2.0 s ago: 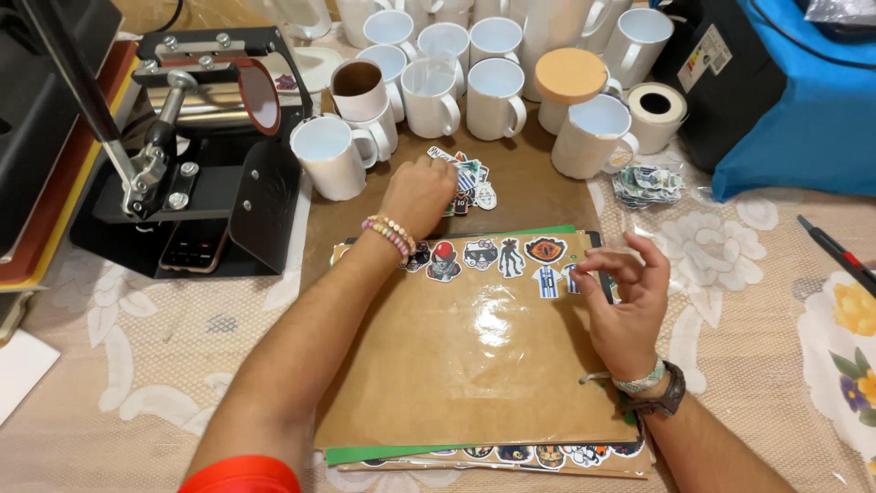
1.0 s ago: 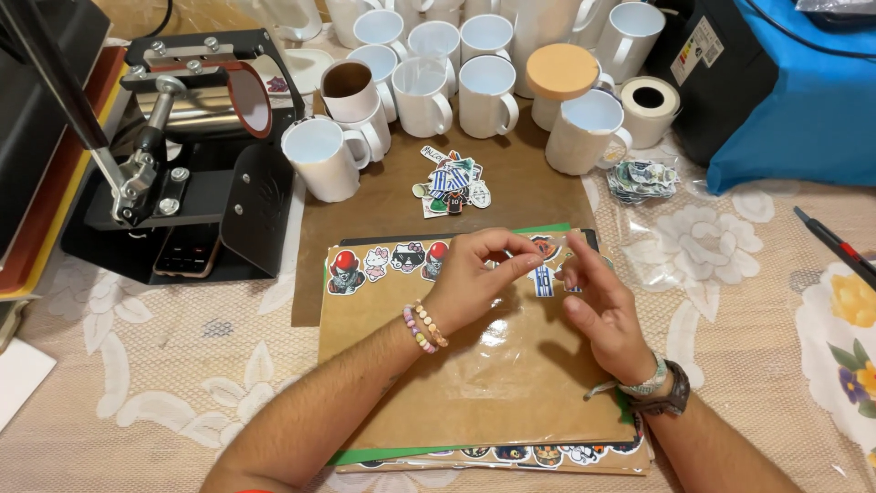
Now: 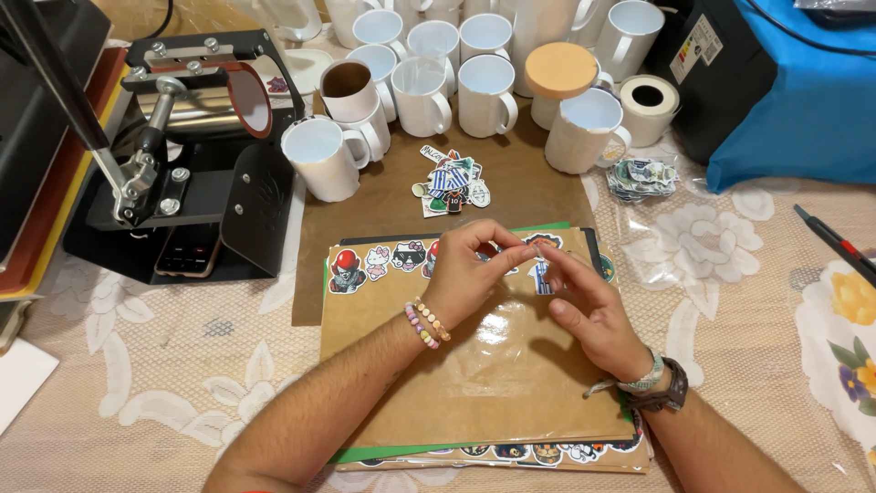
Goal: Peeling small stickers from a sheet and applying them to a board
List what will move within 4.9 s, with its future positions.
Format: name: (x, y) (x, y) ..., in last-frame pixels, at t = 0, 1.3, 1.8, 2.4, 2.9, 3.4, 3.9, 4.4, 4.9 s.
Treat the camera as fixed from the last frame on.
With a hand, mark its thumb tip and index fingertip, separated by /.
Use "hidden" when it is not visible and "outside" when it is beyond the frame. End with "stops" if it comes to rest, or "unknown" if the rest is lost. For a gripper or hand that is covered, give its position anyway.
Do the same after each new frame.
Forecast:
blue striped number 10 jersey sticker: (541, 278) (541, 278) (541, 278) (551, 275) (544, 260) (546, 269) (493, 220) (449, 180) (449, 180)
left hand: (535, 250)/(524, 244) (540, 288)/(539, 295) (536, 286)/(533, 283) (532, 292)/(532, 292) (536, 264)/(542, 258) (541, 276)/(550, 272) (506, 226)/(514, 223) (540, 238)/(549, 218) (557, 254)/(554, 243)
right hand: (551, 300)/(542, 241) (598, 270)/(638, 216) (593, 281)/(612, 215) (551, 302)/(587, 227) (547, 285)/(590, 236) (558, 273)/(586, 234) (600, 265)/(624, 229) (588, 274)/(631, 227) (583, 277)/(631, 227)

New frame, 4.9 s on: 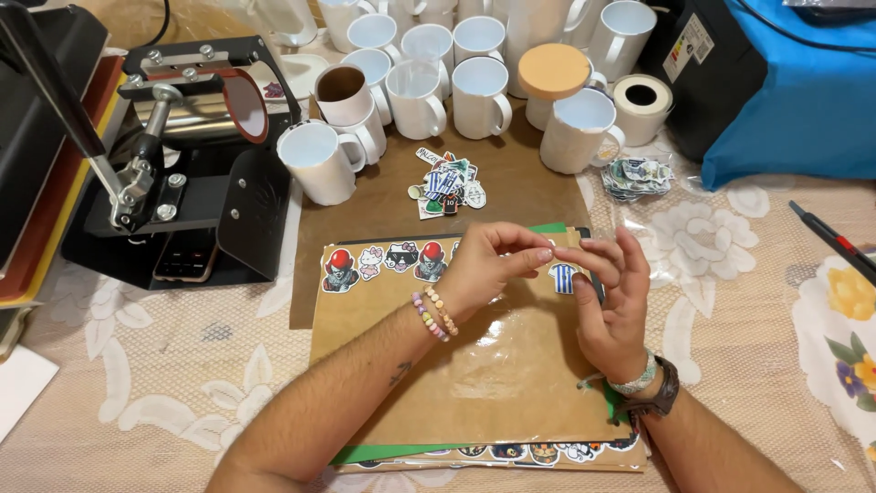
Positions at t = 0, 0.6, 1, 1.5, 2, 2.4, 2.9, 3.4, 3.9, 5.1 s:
blue and white striped jersey sticker: (564, 278) (564, 278) (564, 278) (564, 278) (573, 276) (568, 265) (562, 248) (561, 255) (567, 259) (555, 260)
left hand: (551, 255)/(549, 244) (553, 256)/(552, 250) (556, 262)/(550, 255) (554, 286)/(551, 296) (570, 303)/(557, 286) (557, 283)/(557, 278) (553, 245)/(555, 248) (561, 264)/(567, 262) (563, 261)/(568, 266) (563, 264)/(558, 269)
right hand: (577, 278)/(624, 227) (582, 282)/(576, 236) (618, 257)/(640, 212) (585, 284)/(619, 221) (559, 325)/(602, 217) (555, 324)/(596, 218) (564, 268)/(593, 230) (573, 260)/(598, 226) (589, 256)/(612, 215) (573, 266)/(630, 215)

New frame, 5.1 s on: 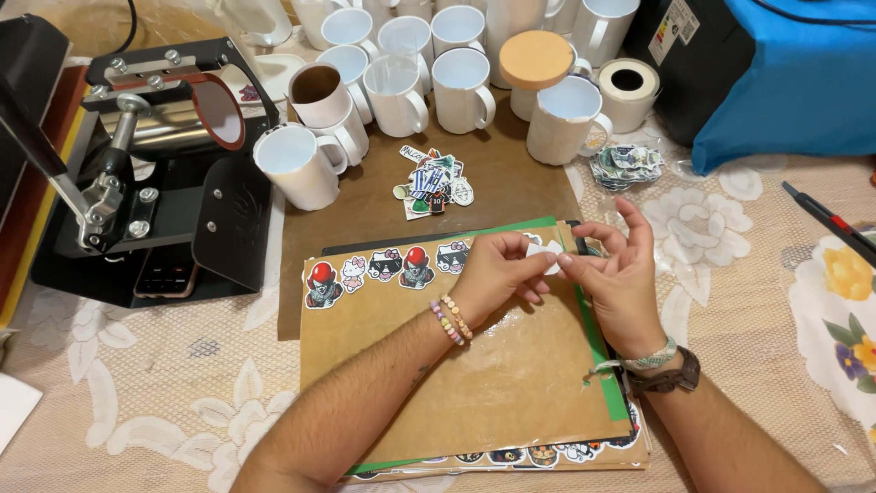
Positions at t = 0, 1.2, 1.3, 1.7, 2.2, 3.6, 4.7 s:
blue and white striped jersey sticker: (545, 256) (432, 177) stops
orange fiery eye sticker: (525, 247) (525, 247) (525, 247) (538, 246) hidden (557, 263) (544, 253)
left hand: (553, 259)/(549, 264) (503, 234)/(497, 232) (535, 277)/(520, 261) (525, 259)/(521, 275) (509, 233)/(510, 229) (546, 269)/(554, 275) (531, 254)/(539, 266)
right hand: (564, 260)/(621, 205) (583, 247)/(581, 222) (581, 248)/(573, 225) (551, 272)/(580, 223) (537, 286)/(571, 217) (571, 266)/(593, 235) (593, 261)/(628, 230)

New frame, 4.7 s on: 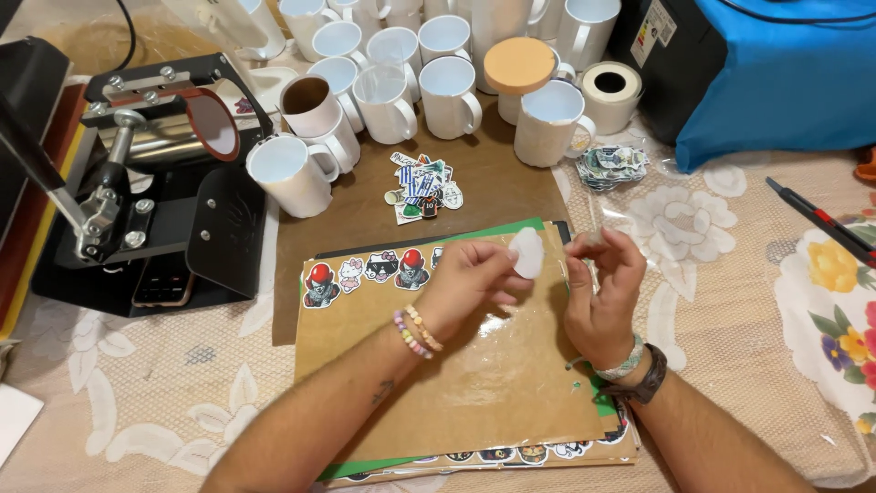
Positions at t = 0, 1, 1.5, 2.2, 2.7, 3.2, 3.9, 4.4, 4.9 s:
orange fiery eye sticker: (526, 253) (421, 183) stops
dark monster figure sticker: (478, 260) (478, 260) (478, 260) (478, 260) (478, 260) (478, 260) (478, 260) (471, 261) (490, 236)
left hand: (515, 254)/(524, 266) (467, 334)/(484, 324) (394, 382)/(408, 369) (406, 387)/(396, 376) (425, 388)/(419, 357) (472, 326)/(443, 246) (473, 323)/(449, 251) stops
right hand: (575, 260)/(607, 228) (487, 335)/(501, 346) (511, 416)/(538, 306) (496, 463)/(476, 338) (538, 360)/(547, 268) (475, 306)/(475, 213) (497, 246)/(511, 186) (478, 266)/(456, 240) (506, 240)/(533, 181)

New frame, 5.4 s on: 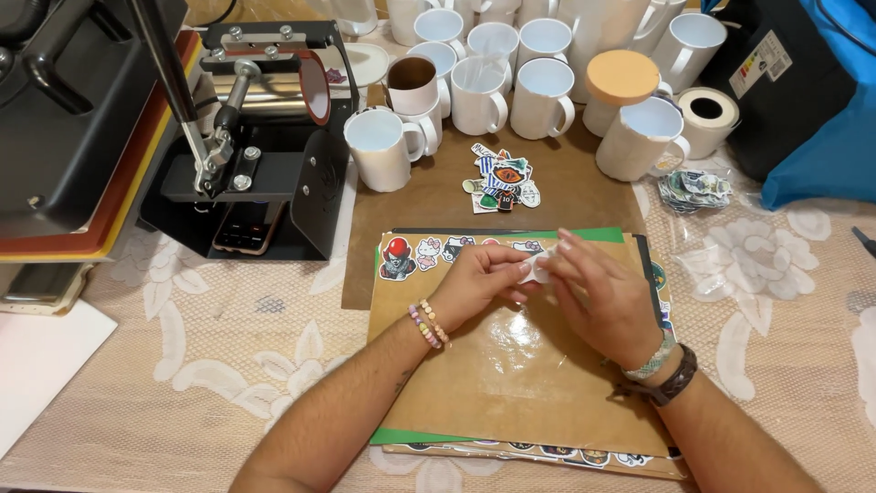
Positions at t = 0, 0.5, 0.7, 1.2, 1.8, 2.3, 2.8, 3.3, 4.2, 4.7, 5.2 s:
dark monster figure sticker: (537, 266) (536, 272) (539, 271) (487, 211) (519, 172) stops
Hello Kitty with sunglasses sticker: (527, 248) (527, 248) (527, 248) (527, 248) (527, 248) (527, 248) (527, 248) (527, 248) (527, 248) (538, 252) (539, 221)
left hand: (530, 269)/(538, 259) (531, 275)/(539, 266) (531, 276)/(542, 268) (489, 224)/(495, 219) (553, 237)/(559, 219) (547, 228)/(555, 224) (538, 216)/(565, 214) (544, 254)/(540, 248) (529, 271)/(520, 266) (526, 262)/(524, 259) (532, 225)/(534, 224)
right hand: (547, 276)/(554, 241) (552, 274)/(563, 237) (560, 272)/(577, 227) (576, 249)/(620, 201) (579, 265)/(610, 207) (575, 265)/(603, 209) (567, 260)/(566, 222) (572, 254)/(586, 207) (540, 286)/(572, 211) (540, 287)/(570, 212) (549, 273)/(591, 208)

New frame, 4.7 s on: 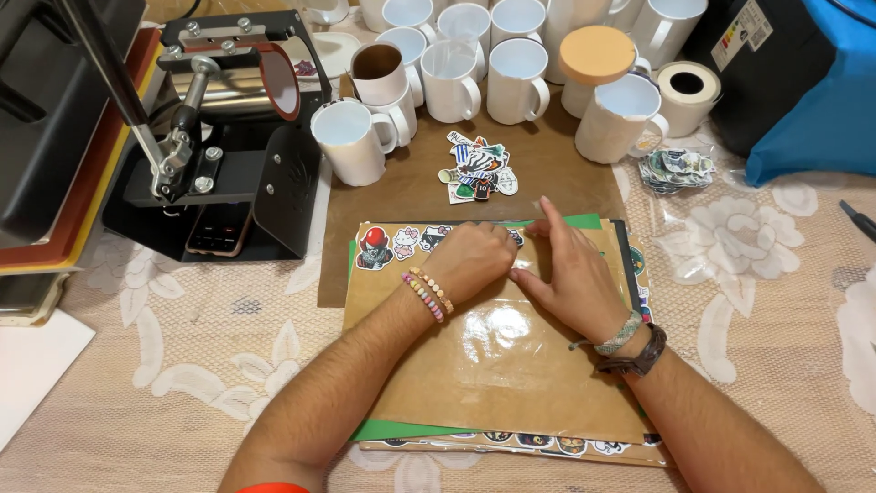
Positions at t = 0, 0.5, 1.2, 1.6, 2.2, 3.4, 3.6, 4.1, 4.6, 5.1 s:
Hello Kitty with sunglasses sticker: (515, 240) (509, 209) (529, 242) (527, 240) (486, 153) (482, 160) stops
red-helmet character sticker: (468, 245) (468, 245) (468, 245) (468, 245) (468, 245) (468, 245) (468, 245) (474, 238) (500, 258) (509, 270)
left hand: (503, 251)/(501, 248) (504, 213)/(506, 212) (532, 246)/(533, 240) (520, 237)/(526, 240) (471, 159)/(480, 153) (459, 265)/(457, 257) (459, 258)/(460, 249) (460, 253)/(461, 247) (490, 257)/(494, 250) (501, 272)/(509, 266)
right hand: (515, 276)/(542, 198) (522, 261)/(561, 193) (538, 250)/(563, 203) (539, 253)/(555, 218) (553, 243)/(569, 213) (549, 256)/(521, 240) (495, 298)/(506, 221) (494, 305)/(496, 227) (519, 267)/(543, 229) (518, 268)/(524, 234)

